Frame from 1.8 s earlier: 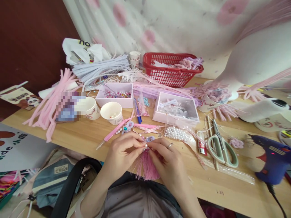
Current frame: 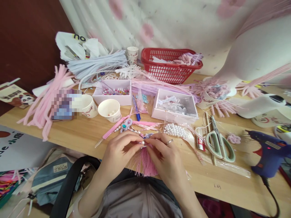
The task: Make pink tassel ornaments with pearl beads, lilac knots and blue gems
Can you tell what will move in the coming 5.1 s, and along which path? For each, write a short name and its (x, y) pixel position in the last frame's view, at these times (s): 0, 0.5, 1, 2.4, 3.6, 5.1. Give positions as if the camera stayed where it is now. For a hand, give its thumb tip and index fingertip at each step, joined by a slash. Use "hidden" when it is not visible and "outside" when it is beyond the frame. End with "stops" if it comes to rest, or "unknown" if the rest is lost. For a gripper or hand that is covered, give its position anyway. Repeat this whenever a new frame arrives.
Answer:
lilac knot ornament with blue gem, pearls and sleeved pink tassel: (147, 137) (146, 139) (149, 139) (177, 157) (176, 157) (227, 172)
clear plastic bag of white pearl beads: (177, 131) (177, 131) (177, 131) (177, 131) (177, 131) (184, 157)
left hand: (141, 141)/(144, 143) (140, 141)/(144, 147) (147, 141)/(149, 147) (184, 112)/(178, 99) (170, 100)/(172, 94) (233, 199)/(223, 172)
right hand: (149, 143)/(142, 142) (146, 147)/(143, 142) (151, 144)/(146, 144) (181, 146)/(178, 151) (182, 147)/(176, 151) (229, 143)/(217, 143)

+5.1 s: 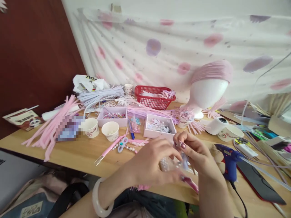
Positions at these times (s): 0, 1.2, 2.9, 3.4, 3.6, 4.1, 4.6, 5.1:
lilac knot ornament with blue gem, pearls and sleeved pink tassel: (185, 162) (196, 163) (162, 154) (162, 150) (164, 151) (169, 157) (171, 158) (167, 166)
clear plastic bag of white pearl beads: (167, 165) (171, 161) (161, 145) stops
left hand: (187, 177)/(183, 163) (168, 143)/(165, 154) (117, 112)/(117, 115) unknown
right hand: (181, 144)/(180, 147) (190, 147)/(190, 147) (159, 148)/(161, 150) (164, 142)/(165, 144) (167, 142)/(167, 145) (171, 145)/(171, 148) (172, 146)/(172, 148) (162, 156)/(162, 160)

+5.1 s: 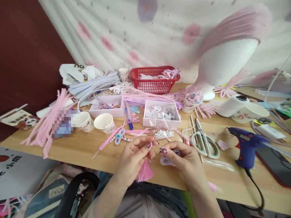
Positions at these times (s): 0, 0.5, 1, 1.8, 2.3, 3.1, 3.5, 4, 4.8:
left hand: (155, 144)/(154, 139) (154, 154)/(162, 152) (151, 149)/(156, 144) (154, 151)/(154, 149) (156, 153)/(158, 152) (154, 151)/(157, 149) (155, 153)/(157, 149) (155, 153)/(157, 150) (158, 154)/(157, 154)
right hand: (161, 149)/(162, 152) (161, 157)/(163, 158) (160, 153)/(159, 154) (158, 154)/(152, 154) (158, 155)/(153, 157) (161, 150)/(155, 155) (164, 152)/(158, 141) (164, 155)/(160, 140) (164, 157)/(158, 142)

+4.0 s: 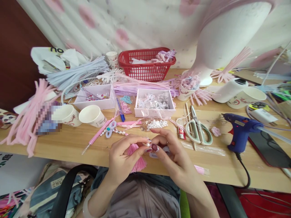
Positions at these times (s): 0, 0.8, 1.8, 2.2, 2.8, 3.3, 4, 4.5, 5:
lilac knot ornament with blue gem, pearls and sleeved pink tassel: (157, 152) (157, 153) (152, 153) (145, 150) (139, 151) stops
left hand: (146, 145)/(148, 142) (149, 146)/(148, 146) (145, 143)/(148, 144) (142, 140)/(145, 139) (136, 144)/(137, 143) (135, 144)/(138, 143) (134, 146)/(139, 141) (135, 146)/(137, 151) (135, 143)/(137, 148)
right hand: (156, 146)/(151, 131) (155, 149)/(149, 134) (154, 147)/(147, 134) (154, 142)/(149, 132) (142, 146)/(136, 145) (141, 147)/(136, 148) (140, 147)/(135, 149) (140, 147)/(136, 146) (140, 146)/(136, 147)

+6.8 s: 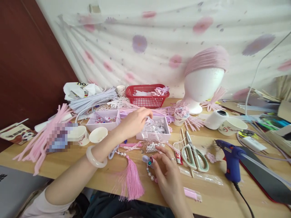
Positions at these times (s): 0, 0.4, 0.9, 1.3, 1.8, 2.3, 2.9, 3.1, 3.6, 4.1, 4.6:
left hand: (144, 117)/(153, 119) (153, 124)/(151, 133) (150, 148)/(154, 147) (149, 151)/(154, 149) (147, 148)/(148, 149) (149, 148)/(153, 149) (150, 144)/(155, 146) (150, 144)/(153, 145) (143, 137)/(149, 141) (147, 151)/(152, 151) (148, 154)/(153, 154)

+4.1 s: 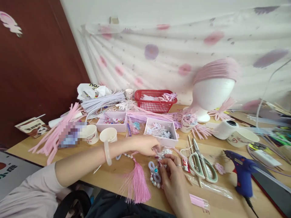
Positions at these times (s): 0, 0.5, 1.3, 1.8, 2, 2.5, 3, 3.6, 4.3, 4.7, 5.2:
lilac knot ornament with blue gem, pearls and sleeved pink tassel: (156, 171) (156, 171) (156, 172) (156, 172) (157, 173) (156, 171) (161, 172) (166, 171) (168, 171) (169, 171) (166, 173)
left hand: (155, 155)/(159, 155) (155, 158)/(160, 159) (153, 157)/(150, 154) (151, 153)/(146, 149) (151, 150)/(146, 146) (145, 136)/(143, 132) (158, 151)/(155, 146) (159, 157)/(155, 151) (161, 163)/(154, 158) (162, 163)/(155, 159) (158, 167)/(156, 162)

